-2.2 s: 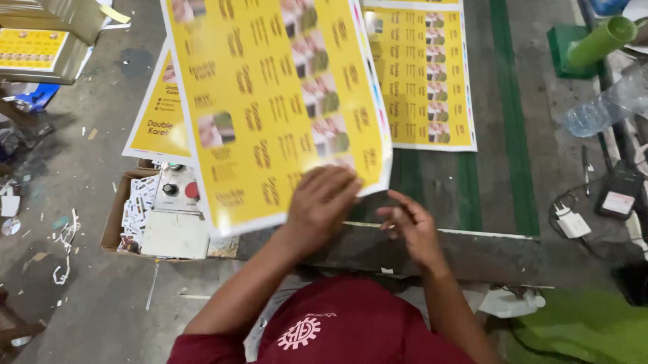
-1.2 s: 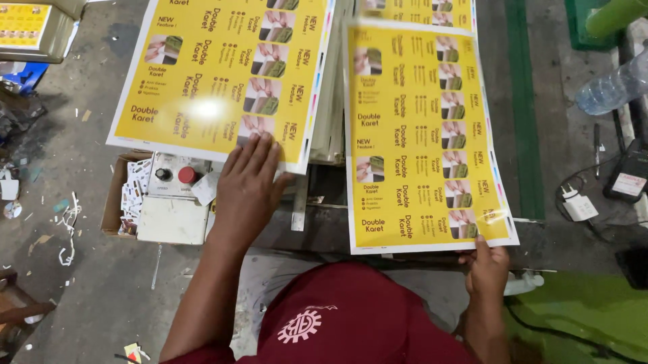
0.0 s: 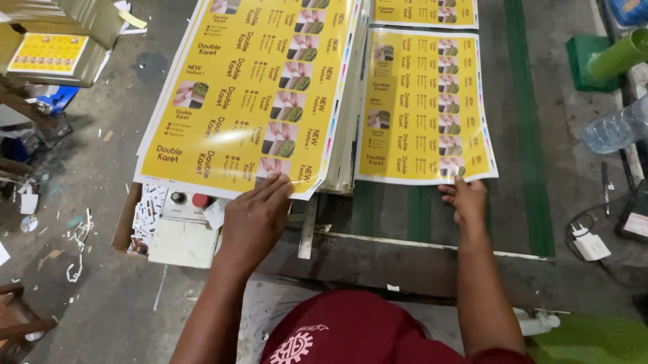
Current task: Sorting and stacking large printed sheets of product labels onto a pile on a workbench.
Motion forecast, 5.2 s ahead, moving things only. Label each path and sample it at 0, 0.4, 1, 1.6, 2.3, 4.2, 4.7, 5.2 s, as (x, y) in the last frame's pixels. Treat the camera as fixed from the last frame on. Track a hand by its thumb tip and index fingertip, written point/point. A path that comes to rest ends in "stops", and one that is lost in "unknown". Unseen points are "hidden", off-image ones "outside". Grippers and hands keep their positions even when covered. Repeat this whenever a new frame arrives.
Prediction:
yellow printed label sheet: (423, 101) (432, 59) (432, 59) (432, 59) (432, 59) hidden hidden hidden
yellow printed label sheet: (253, 86) (257, 84) (378, 121) (426, 170) (425, 110) hidden outside hidden
yellow printed label sheet: hidden hidden (236, 94) (236, 94) (253, 91) (436, 121) (451, 79) (434, 48)
left hand: (286, 195)/(291, 185) (268, 181)/(270, 173) (391, 248)/(386, 224) (290, 184)/(288, 172) (283, 176)/(284, 168) unknown
right hand: (461, 177)/(462, 175) (441, 193)/(444, 183) (453, 227)/(451, 217) (487, 261)/(490, 257) (479, 173)/(485, 170) (489, 190)/(485, 188) (498, 161)/(505, 166) (481, 111)/(491, 111)

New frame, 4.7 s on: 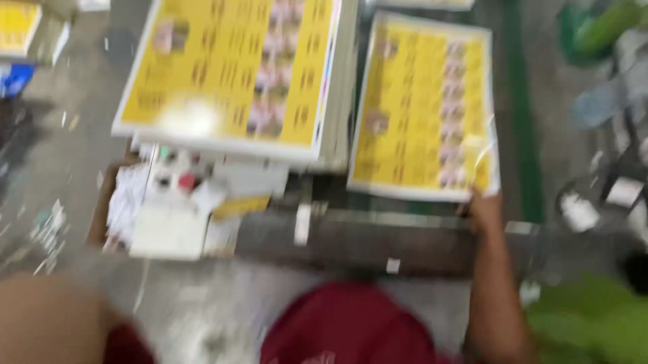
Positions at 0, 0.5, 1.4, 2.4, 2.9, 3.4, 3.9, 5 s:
yellow printed label sheet: (425, 106) (406, 74) outside outside outside outside outside hidden
yellow printed label sheet: (233, 61) (233, 61) (217, 161) (423, 167) (403, 107) (426, 54) stops
yellow printed label sheet: hidden hidden (114, 142) (159, 141) (192, 141) (222, 157) (402, 197) (437, 47)
yellow printed label sheet: hidden hidden hidden (249, 105) (249, 105) (249, 105) (249, 105) (244, 122)
right hand: (474, 183)/(482, 187) (455, 134)/(465, 133) (352, 268)/(344, 245) (459, 236)/(455, 242) (434, 161)/(431, 165) (370, 242)/(366, 222) (456, 277)/(455, 270) (426, 248)/(426, 230)

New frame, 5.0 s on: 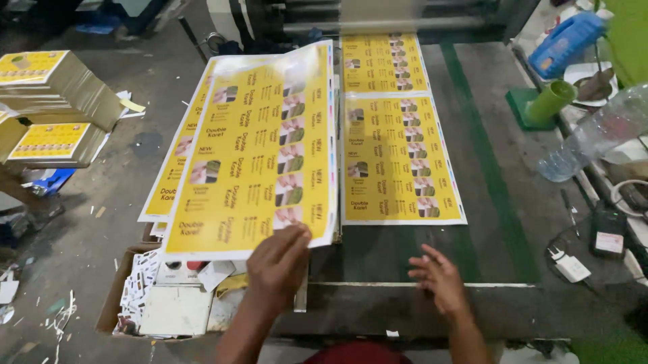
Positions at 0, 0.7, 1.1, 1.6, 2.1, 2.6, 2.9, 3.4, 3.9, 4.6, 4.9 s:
yellow printed label sheet: (258, 152) (374, 203) (413, 221) (400, 206) (378, 89) stops
yellow printed label sheet: (174, 162) (174, 162) (174, 162) (248, 142) (269, 171) (355, 184) (397, 210) (416, 236) (401, 216) (382, 105) (382, 105)
yellow printed label sheet: hidden hidden hidden hidden (248, 134) (248, 134) (248, 134) (254, 132) (265, 151) (313, 180) (343, 190)
left hand: (305, 244)/(307, 235) (307, 237)/(296, 212) (271, 241)/(267, 216) (266, 230)/(268, 217) (311, 264)/(313, 250) (402, 309)/(397, 277) (295, 235)/(281, 208) (266, 229)/(262, 213) (277, 229)/(277, 219) (378, 278)/(378, 261) (379, 292)/(369, 257)
right hand: (426, 261)/(425, 246) (465, 282)/(462, 270) (496, 314)/(496, 303) (469, 281)/(468, 273) (449, 279)/(455, 267) (426, 281)/(419, 271) (472, 300)/(464, 300) (489, 322)/(482, 332) (467, 293)/(462, 290) (404, 292)/(399, 273) (432, 280)/(427, 273)

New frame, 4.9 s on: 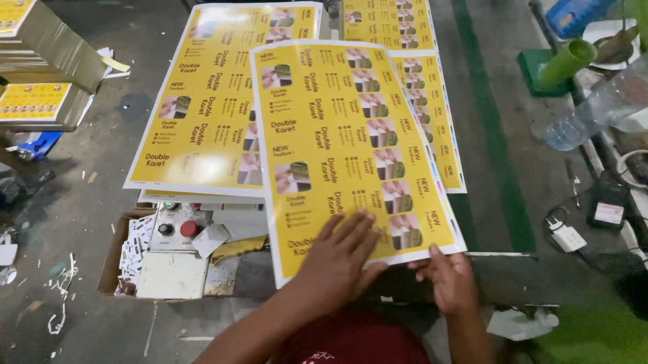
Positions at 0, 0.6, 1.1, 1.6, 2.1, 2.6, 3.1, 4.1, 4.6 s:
yellow printed label sheet: (349, 157) (423, 197) (421, 203) (409, 172) (367, 61) stops
yellow printed label sheet: (211, 101) (211, 101) (238, 94) (281, 116) (329, 150) (396, 174) (421, 206) (407, 169) (393, 43)
yellow printed label sheet: hidden hidden (200, 99) (200, 99) (200, 99) (200, 99) (200, 99) (255, 132) (340, 153)
left hand: (381, 264)/(372, 229) (274, 211)/(249, 178) (244, 179)/(247, 166) (315, 213)/(317, 198) (393, 260)/(392, 239) (302, 204)/(289, 177) (269, 205)/(258, 175) (292, 217)/(292, 206) (406, 270)/(406, 245)
right hand: (434, 252)/(429, 244) (496, 288)/(492, 287) (483, 292)/(479, 293) (464, 248)/(461, 247) (412, 274)/(404, 253) (478, 261)/(475, 254) (501, 284)/(498, 280) (467, 255)/(469, 247) (415, 263)/(408, 249)

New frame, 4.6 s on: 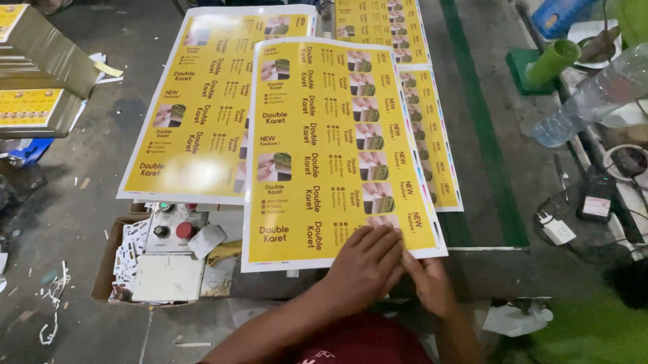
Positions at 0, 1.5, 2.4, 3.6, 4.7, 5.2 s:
yellow printed label sheet: (334, 152) (403, 194) (360, 18) stops
yellow printed label sheet: (202, 106) (247, 107) (312, 153) (410, 207) (322, 8) (322, 8)
yellow printed label sheet: hidden (149, 135) (149, 135) (227, 93) (265, 138) (349, 176)
left hand: (401, 267)/(400, 242) (290, 202)/(291, 191) (396, 265)/(390, 246) (244, 164)/(244, 156) (362, 242)/(358, 228) (302, 212)/(293, 189)
right hand: (410, 261)/(403, 247) (463, 283)/(458, 284) (404, 266)/(395, 256) (484, 293)/(479, 292) (408, 256)/(402, 234) (462, 256)/(459, 245)

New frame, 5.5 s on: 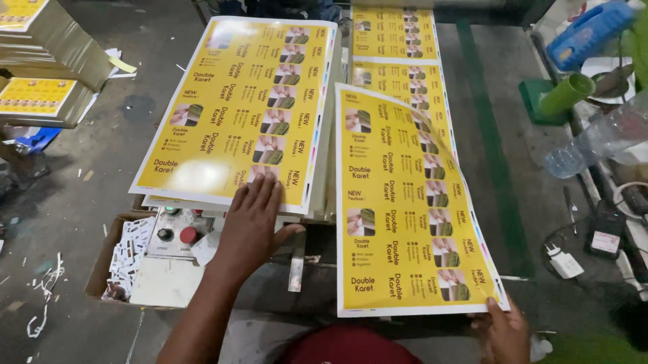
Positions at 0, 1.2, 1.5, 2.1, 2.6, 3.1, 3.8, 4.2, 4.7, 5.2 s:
yellow printed label sheet: (413, 202) (398, 191) (414, 47) stops
yellow printed label sheet: (246, 109) (247, 121) (213, 136) (216, 178) (385, 233) (403, 249) (443, 192) stops
yellow printed label sheet: hidden hidden (147, 107) (147, 107) (147, 107) (228, 109) (249, 136) (306, 170) (374, 202) (418, 238)
left hand: (300, 225)/(275, 183) (286, 221)/(286, 208) (311, 248)/(312, 236) (378, 321)/(384, 277) (285, 219)/(257, 174) (239, 184)/(244, 176) (261, 231)/(264, 217) (363, 283)/(364, 263) (311, 244)/(307, 217) (264, 210)/(257, 186)
right hand: (492, 304)/(490, 292) (475, 277)/(478, 268) (460, 277)/(467, 264) (428, 259)/(423, 243) (488, 322)/(493, 304) (490, 339)/(496, 320) (460, 277)/(478, 269) (368, 286)/(362, 268) (440, 294)/(437, 285) (479, 326)/(477, 324)

